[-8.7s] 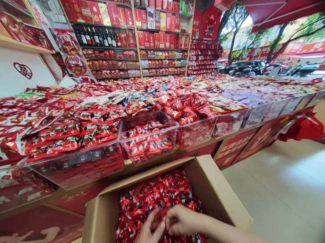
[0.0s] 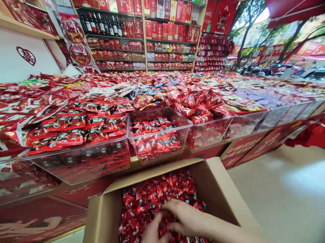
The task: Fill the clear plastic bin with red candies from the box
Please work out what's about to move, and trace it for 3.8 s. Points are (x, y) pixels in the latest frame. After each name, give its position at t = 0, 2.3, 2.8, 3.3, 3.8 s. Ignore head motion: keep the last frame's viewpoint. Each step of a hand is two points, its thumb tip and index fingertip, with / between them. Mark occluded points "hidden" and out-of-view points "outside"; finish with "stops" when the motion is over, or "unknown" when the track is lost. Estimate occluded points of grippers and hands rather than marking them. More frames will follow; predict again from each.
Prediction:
right hand: (172, 230)/(160, 214) (143, 120)/(144, 119) (148, 124)/(143, 124) (146, 113)/(144, 114) (168, 207)/(169, 207)

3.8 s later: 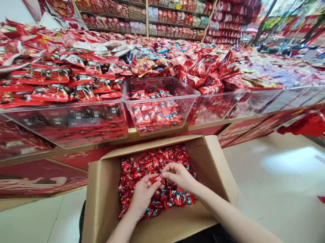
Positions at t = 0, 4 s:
left hand: (161, 181)/(158, 175) (161, 188)/(160, 188)
right hand: (162, 174)/(163, 174) (166, 199)/(163, 198)

